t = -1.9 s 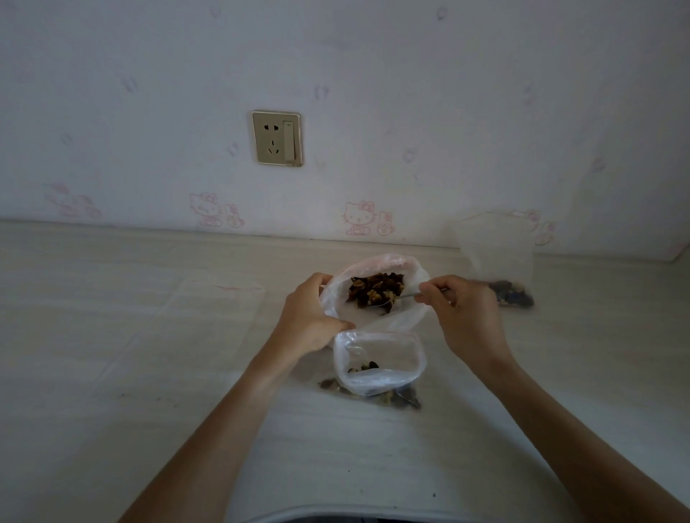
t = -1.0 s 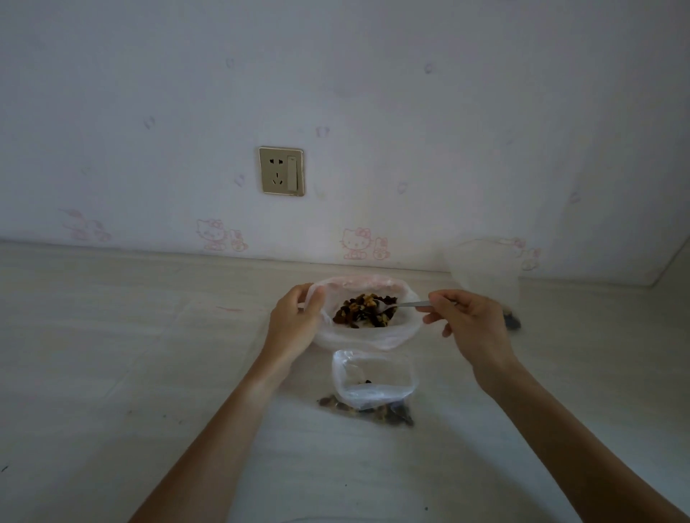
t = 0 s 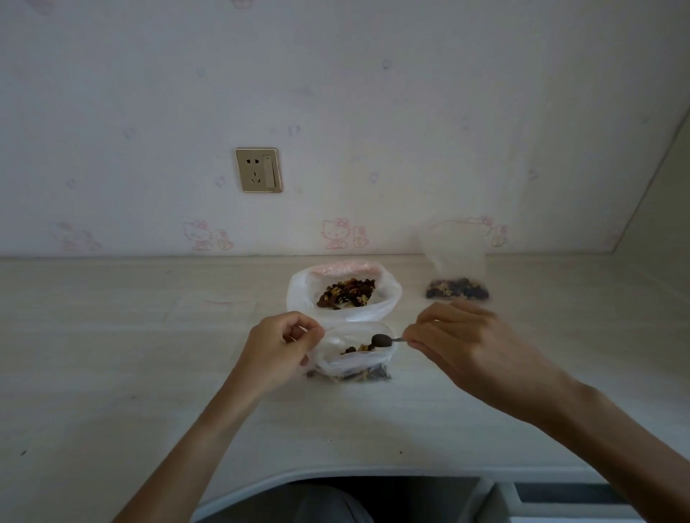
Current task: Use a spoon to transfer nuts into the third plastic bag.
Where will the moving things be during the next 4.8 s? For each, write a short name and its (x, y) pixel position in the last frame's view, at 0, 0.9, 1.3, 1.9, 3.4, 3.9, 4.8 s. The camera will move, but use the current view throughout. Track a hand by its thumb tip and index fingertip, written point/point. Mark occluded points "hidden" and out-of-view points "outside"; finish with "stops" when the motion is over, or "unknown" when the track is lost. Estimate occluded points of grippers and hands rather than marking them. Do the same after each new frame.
metal spoon: (399, 340) (379, 290) (369, 303) (366, 295) (379, 323) (380, 319) (361, 302)
left hand: (319, 328)/(320, 335) (304, 262)/(285, 260) (315, 279)/(317, 271) (315, 279)/(315, 268) (325, 318)/(326, 331) (318, 325)/(322, 338) (312, 284)/(309, 290)
right hand: (414, 338)/(409, 337) (404, 277)/(398, 282) (382, 297)/(381, 298) (382, 293)/(378, 290) (412, 308)/(399, 310) (415, 303)/(402, 303) (376, 288)/(367, 299)

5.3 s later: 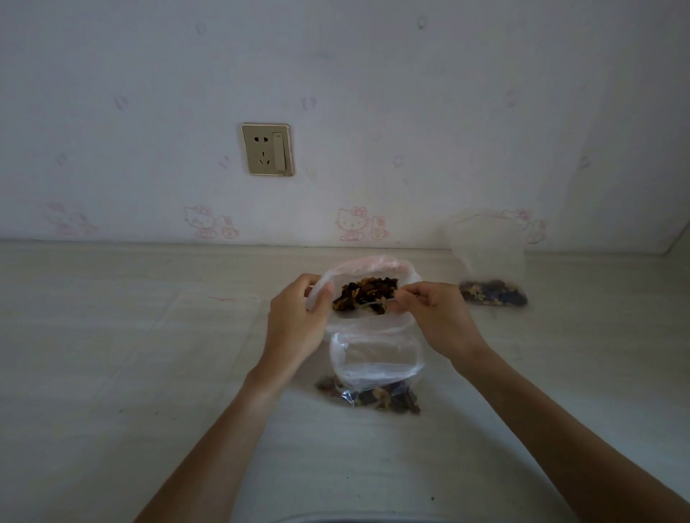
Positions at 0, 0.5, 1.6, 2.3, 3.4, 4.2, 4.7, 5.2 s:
metal spoon: (384, 301) (385, 295) (423, 300) (432, 355) (382, 300) (386, 291) (386, 292) (423, 286)
left hand: (328, 283)/(329, 290) (330, 282)/(333, 288) (333, 304)/(325, 322) (340, 336)/(342, 343) (325, 279)/(323, 276) (330, 284)/(329, 276) (324, 279)/(327, 273) (319, 276)/(311, 270)
right hand: (401, 291)/(389, 299) (401, 293)/(390, 292) (469, 291)/(461, 288) (461, 354)/(443, 346) (397, 289)/(389, 297) (399, 288)/(392, 282) (405, 286)/(397, 288) (464, 279)/(456, 278)

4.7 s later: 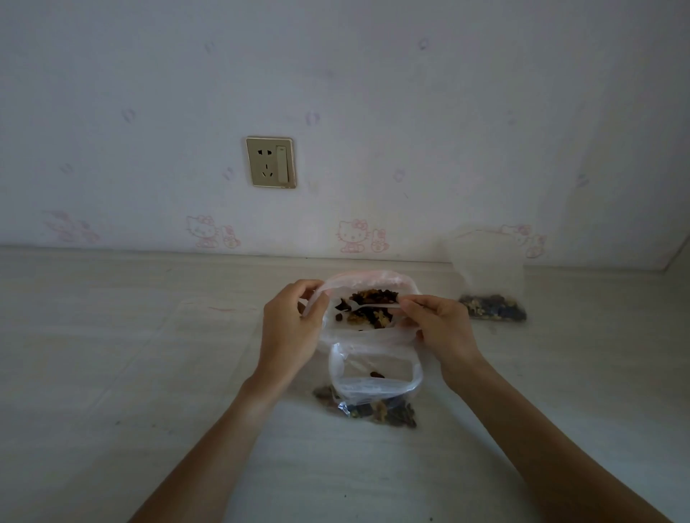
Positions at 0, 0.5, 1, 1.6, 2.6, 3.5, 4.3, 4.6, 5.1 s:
metal spoon: (386, 305) (422, 300) (418, 349) (421, 337) (410, 313) (405, 308) (403, 305) (398, 303) (389, 304)
left hand: (324, 291)/(327, 286) (319, 289)/(311, 283) (345, 345)/(347, 356) (337, 336)/(333, 351) (338, 249)/(336, 253) (348, 266)/(349, 283) (351, 269)/(352, 277) (348, 269)/(350, 273) (338, 259)/(346, 269)
right hand: (404, 300)/(397, 302) (464, 294)/(456, 293) (463, 334)/(453, 332) (470, 327)/(459, 322) (429, 296)/(429, 304) (426, 290)/(423, 300) (419, 289)/(415, 298) (419, 292)/(411, 299) (404, 292)/(396, 300)

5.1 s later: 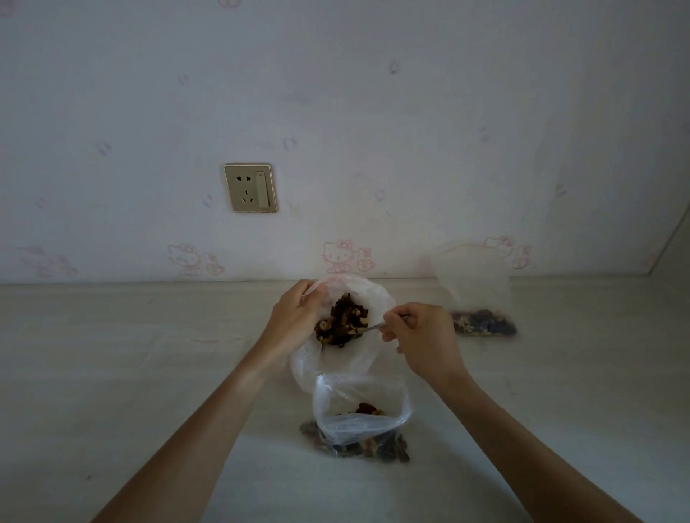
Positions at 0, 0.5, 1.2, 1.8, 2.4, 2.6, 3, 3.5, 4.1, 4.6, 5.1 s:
metal spoon: (375, 327) (376, 331) (389, 309) (412, 388) (424, 389) (413, 356) (382, 341) (365, 335) (363, 331) (369, 330) (385, 317)
left hand: (321, 283)/(330, 292) (324, 289)/(332, 298) (330, 285)/(325, 284) (337, 379)/(331, 384) (327, 374)/(325, 382) (320, 344)/(306, 355) (318, 329)/(296, 329) (309, 325)/(314, 318) (309, 327)/(315, 320) (308, 323)/(313, 316) (305, 317)/(305, 309)
right hand: (390, 313)/(382, 322) (391, 321)/(385, 324) (419, 301)/(413, 303) (449, 366)/(443, 370) (462, 379)/(448, 372) (451, 341)/(445, 341) (405, 319)/(400, 330) (377, 321)/(371, 327) (380, 323)/(376, 322) (385, 322)/(381, 323) (408, 307)/(403, 311)

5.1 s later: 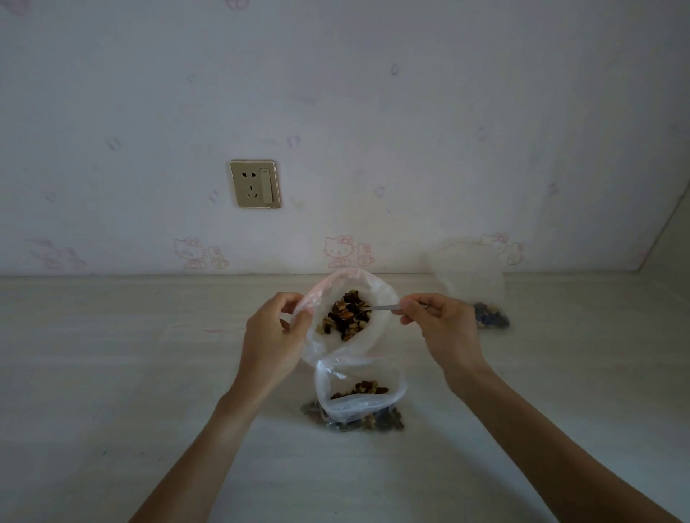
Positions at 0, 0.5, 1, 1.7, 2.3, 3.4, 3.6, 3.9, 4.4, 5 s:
metal spoon: (384, 307) (411, 369) (430, 422) (382, 328) (366, 321) (380, 315) (391, 308) (397, 342) (387, 411) (388, 331)
left hand: (308, 307)/(308, 299) (322, 347)/(311, 361) (320, 367)/(322, 378) (323, 311)/(293, 299) (309, 301)/(317, 301) (309, 301)/(312, 294) (306, 297)/(305, 291) (304, 316)/(292, 302) (322, 365)/(326, 373) (319, 375)/(324, 382)
right hand: (406, 298)/(401, 302) (442, 334)/(438, 340) (435, 387)/(433, 376) (397, 302)/(393, 314) (376, 311)/(372, 319) (400, 311)/(400, 313) (413, 300)/(413, 304) (431, 322)/(429, 324) (410, 371)/(406, 366) (423, 310)/(421, 312)

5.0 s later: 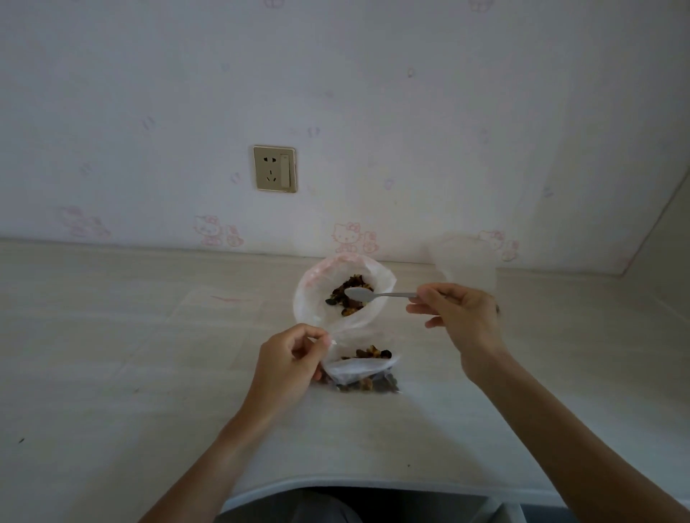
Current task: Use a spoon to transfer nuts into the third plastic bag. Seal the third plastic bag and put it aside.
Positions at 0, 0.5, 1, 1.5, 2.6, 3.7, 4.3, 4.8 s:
metal spoon: (392, 294) (368, 313) (383, 317) (383, 317) hidden hidden hidden hidden
small clear zip bag of nuts: (361, 364) (360, 358) (362, 359) (357, 349) (355, 349) (356, 338) (365, 343) (359, 341)
left hand: (326, 338)/(331, 344) (319, 324)/(325, 347) (347, 337)/(347, 349) (315, 330)/(315, 333) (323, 321)/(323, 329) (310, 313)/(308, 317) (351, 308)/(354, 306) (319, 294)/(314, 300)
right hand: (422, 288)/(420, 290) (398, 295)/(405, 292) (392, 345)/(384, 364) (404, 333)/(413, 331) (404, 323)/(394, 332) (398, 321)/(407, 316) (394, 308)/(379, 311) (407, 297)/(399, 310)

